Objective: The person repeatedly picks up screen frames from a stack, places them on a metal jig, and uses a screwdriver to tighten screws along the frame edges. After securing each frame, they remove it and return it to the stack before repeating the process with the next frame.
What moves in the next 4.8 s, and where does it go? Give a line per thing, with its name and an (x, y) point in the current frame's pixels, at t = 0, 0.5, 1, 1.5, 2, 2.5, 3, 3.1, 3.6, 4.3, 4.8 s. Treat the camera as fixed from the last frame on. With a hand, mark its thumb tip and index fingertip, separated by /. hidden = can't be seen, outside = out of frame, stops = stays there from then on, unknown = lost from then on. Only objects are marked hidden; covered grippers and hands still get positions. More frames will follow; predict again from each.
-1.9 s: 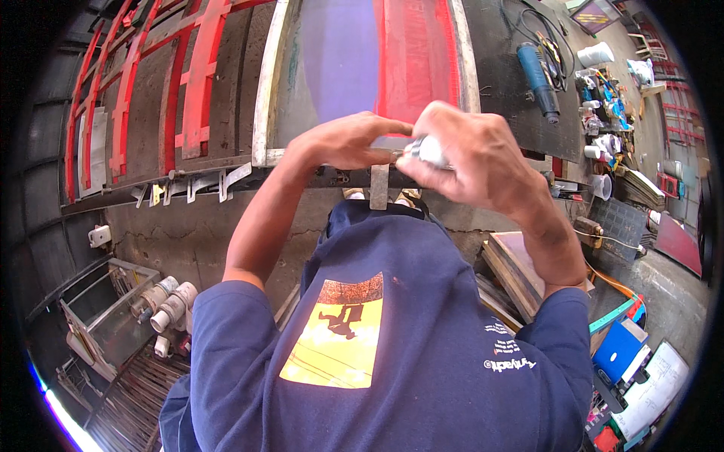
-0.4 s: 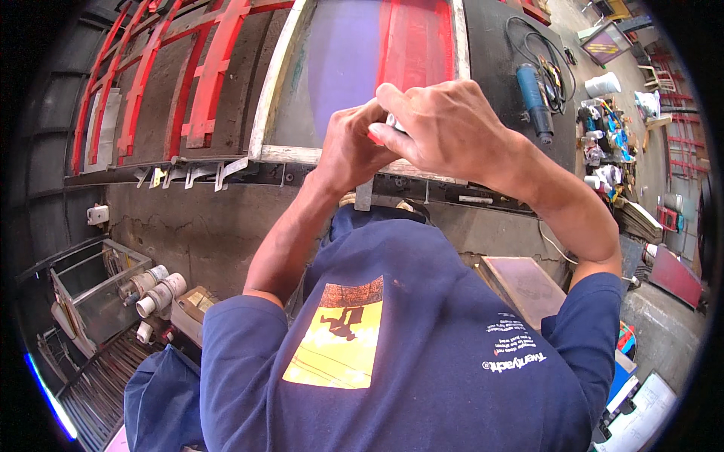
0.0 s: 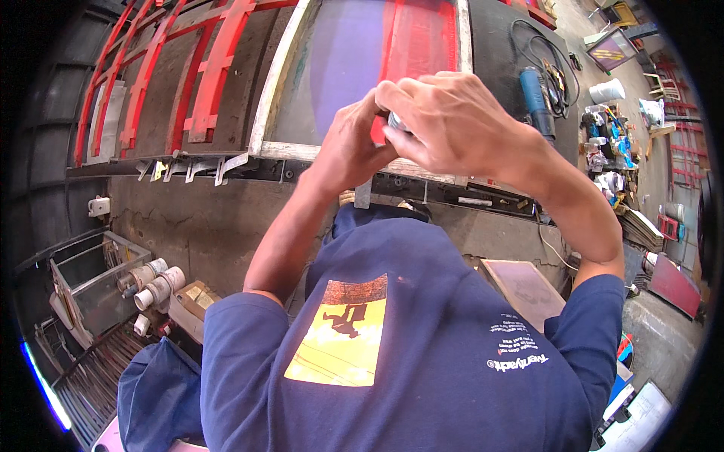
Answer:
red and white handled screwdriver: (395, 122) (394, 135) (395, 129) (419, 162) (435, 155) (401, 197) (440, 159) (428, 138) (413, 149) (361, 192) (504, 148)
T-shaped slotted metal bracket: (363, 190) (363, 190) (363, 190) (357, 175) (369, 160) (340, 189) (300, 200) (289, 198) (221, 217) (209, 170) (203, 163)
left hand: (406, 147)/(406, 105) (402, 146)/(406, 119) (410, 153)/(404, 116) (359, 177)/(346, 173) (376, 172)/(382, 174) (347, 200)/(353, 201) (310, 202)/(315, 197) (295, 206)/(301, 199) (229, 220)/(232, 212) (194, 175)/(202, 177) (278, 95)/(272, 106)
right hand: (392, 133)/(396, 107) (406, 146)/(402, 116) (399, 144)/(391, 109) (416, 166)/(423, 150) (463, 159)/(468, 145) (422, 215)/(412, 191) (434, 170)/(434, 168) (424, 157)/(421, 149) (422, 154)/(413, 149) (364, 197)/(367, 192) (489, 150)/(489, 168)

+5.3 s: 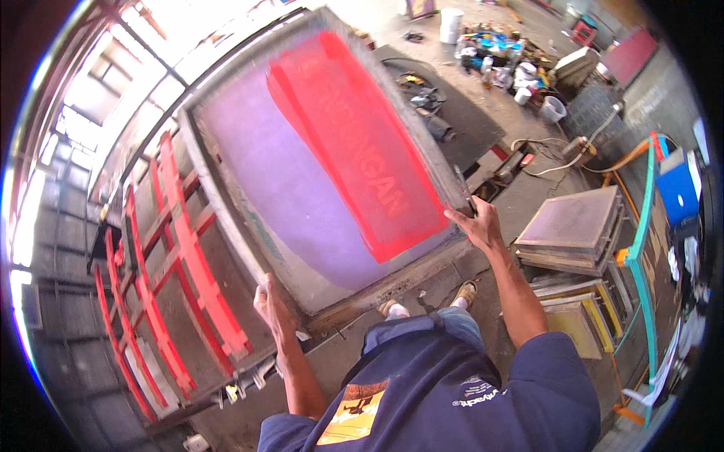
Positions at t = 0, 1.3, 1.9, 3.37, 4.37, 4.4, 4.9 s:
red and white handled screwdriver: (466, 192) (530, 274) (527, 250) (452, 319) (507, 445) (509, 446) (588, 401)
wooden screen frame with red and purple mesh: (322, 169) (549, 195) (555, 206) hidden hidden hidden (571, 206)
left hand: (268, 275)/(276, 285) (571, 148)/(568, 151) (582, 173)/(578, 176) outside outside outside (681, 342)/(681, 335)
right hand: (447, 214)/(461, 206) (536, 249)/(528, 253) (540, 243)/(533, 244) (459, 324)/(462, 306) (514, 446)/(521, 429) (518, 446)/(524, 429) (597, 387)/(594, 371)

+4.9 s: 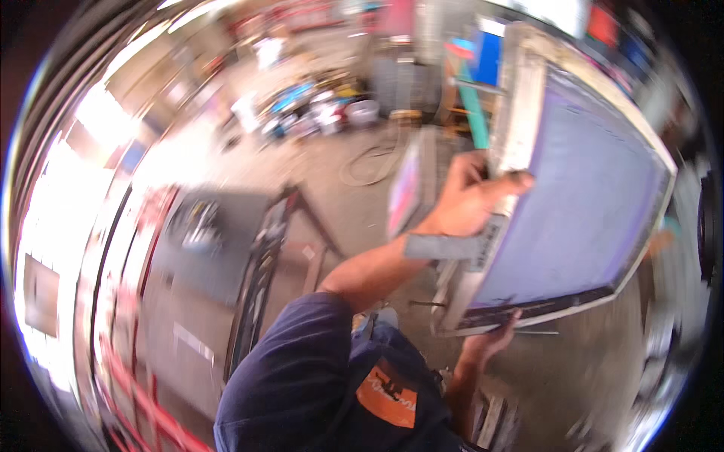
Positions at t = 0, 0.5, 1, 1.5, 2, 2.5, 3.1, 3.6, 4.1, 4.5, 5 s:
red and white handled screwdriver: (523, 331) hidden hidden hidden (221, 371) (190, 388) (179, 387) (183, 385) (188, 404) (181, 392) (176, 395)
wooden screen frame with purple-grey mesh: (571, 192) (172, 236) (174, 358) (189, 370) (183, 377) stops
left hand: (521, 194)/(519, 184) (87, 283)/(117, 266) (187, 412)/(197, 417) (209, 417)/(219, 423) (210, 398)/(197, 390) (218, 388)/(222, 384) (211, 385)/(218, 379) (215, 385)/(219, 376) (199, 405)/(191, 389) (193, 393)/(188, 391) (197, 394)/(187, 384)
right hand: (513, 314)/(501, 300) (302, 238)/(312, 219) (202, 308)/(206, 303) (209, 320)/(216, 312) (227, 371)/(227, 365) (192, 389)/(184, 378) (180, 393)/(170, 379) (183, 392)/(176, 377) (193, 409)/(185, 402) (183, 396)/(179, 387) (179, 402)/(171, 390)

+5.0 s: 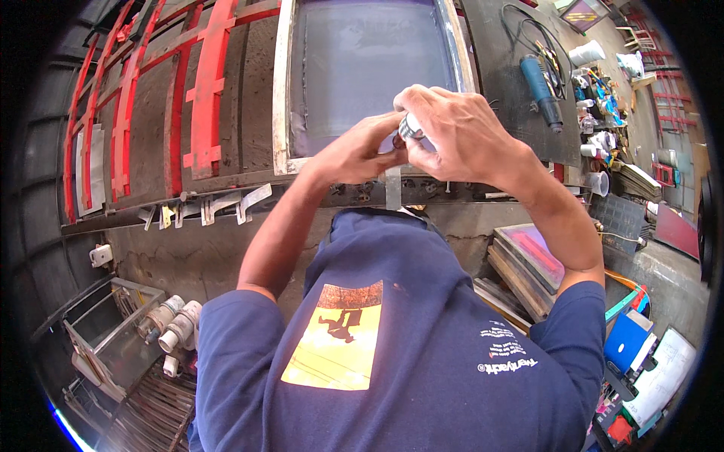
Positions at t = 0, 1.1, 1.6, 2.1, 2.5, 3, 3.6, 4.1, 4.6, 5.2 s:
red and white handled screwdriver: (408, 129) (416, 126) (411, 130) (446, 141) (477, 151) (459, 182) (472, 146) (458, 139) (454, 138) (425, 135)
left hand: (408, 158)/(417, 130) (414, 144)/(402, 129) (411, 155)/(404, 130) (389, 165)/(389, 154) (396, 172)/(394, 167) (357, 203)/(355, 193) (424, 158)/(429, 152) (418, 154)/(421, 152) (416, 158)/(416, 155) (429, 154)/(424, 139)
right hand: (395, 138)/(411, 110) (411, 135)/(416, 113) (409, 149)/(412, 119) (455, 147)/(456, 131) (488, 152)/(493, 139) (487, 177)/(490, 166) (468, 146)/(479, 136) (446, 141)/(461, 128) (434, 142)/(453, 128) (426, 148)/(430, 121)

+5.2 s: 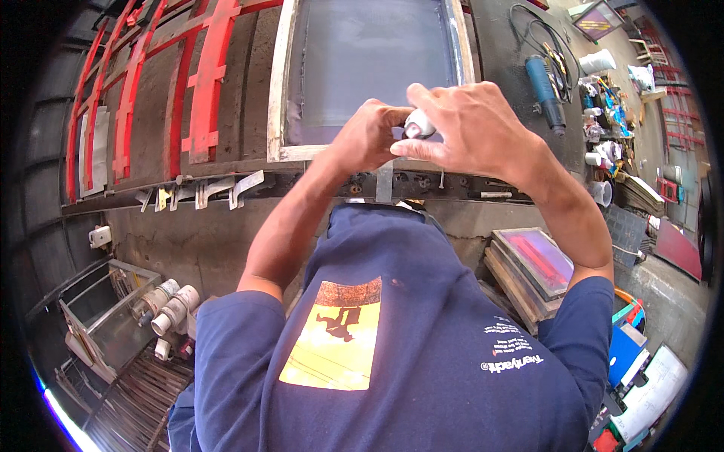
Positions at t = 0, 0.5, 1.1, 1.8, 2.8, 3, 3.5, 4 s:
red and white handled screwdriver: (415, 127) (419, 126) (424, 125) (423, 121) (475, 159) (443, 183) (399, 186) (409, 196)
T-shaped slotted metal bracket: (385, 180) (385, 180) (385, 180) (385, 180) (394, 168) (373, 186) (254, 204) (206, 189)
left hand: (421, 147)/(417, 131) (426, 139)/(427, 112) (431, 143)/(425, 122) (421, 148)/(427, 117) (399, 187)/(397, 196) (380, 208)/(376, 220) (270, 215)/(277, 221) (220, 182)/(224, 197)
right hand: (415, 139)/(422, 112) (413, 136)/(422, 101) (421, 128)/(430, 103) (428, 126)/(428, 102) (498, 171)/(490, 153) (465, 195)/(451, 177) (426, 193)/(412, 185) (422, 199)/(413, 190)

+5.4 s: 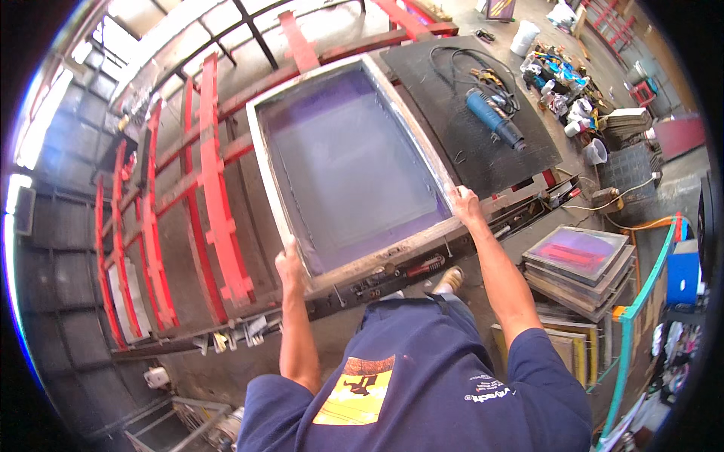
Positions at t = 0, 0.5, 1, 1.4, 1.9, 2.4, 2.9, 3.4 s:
wooden screen frame with purple-grey mesh: (351, 169) (444, 91) (629, 201) (598, 210) (576, 221) (582, 238) stops
left hand: (294, 240)/(299, 252) (293, 237)/(281, 230) (667, 187)/(658, 162) (631, 177)/(628, 179) (606, 197)/(603, 196) (604, 211)/(600, 212) (562, 237)/(560, 234) (573, 258)/(569, 248)
right hand: (445, 187)/(455, 190) (529, 195)/(521, 198) (578, 269)/(568, 266) (562, 260)/(551, 261) (554, 258)/(548, 253) (576, 266)/(567, 266) (493, 308)/(490, 309) (475, 373)/(469, 371)

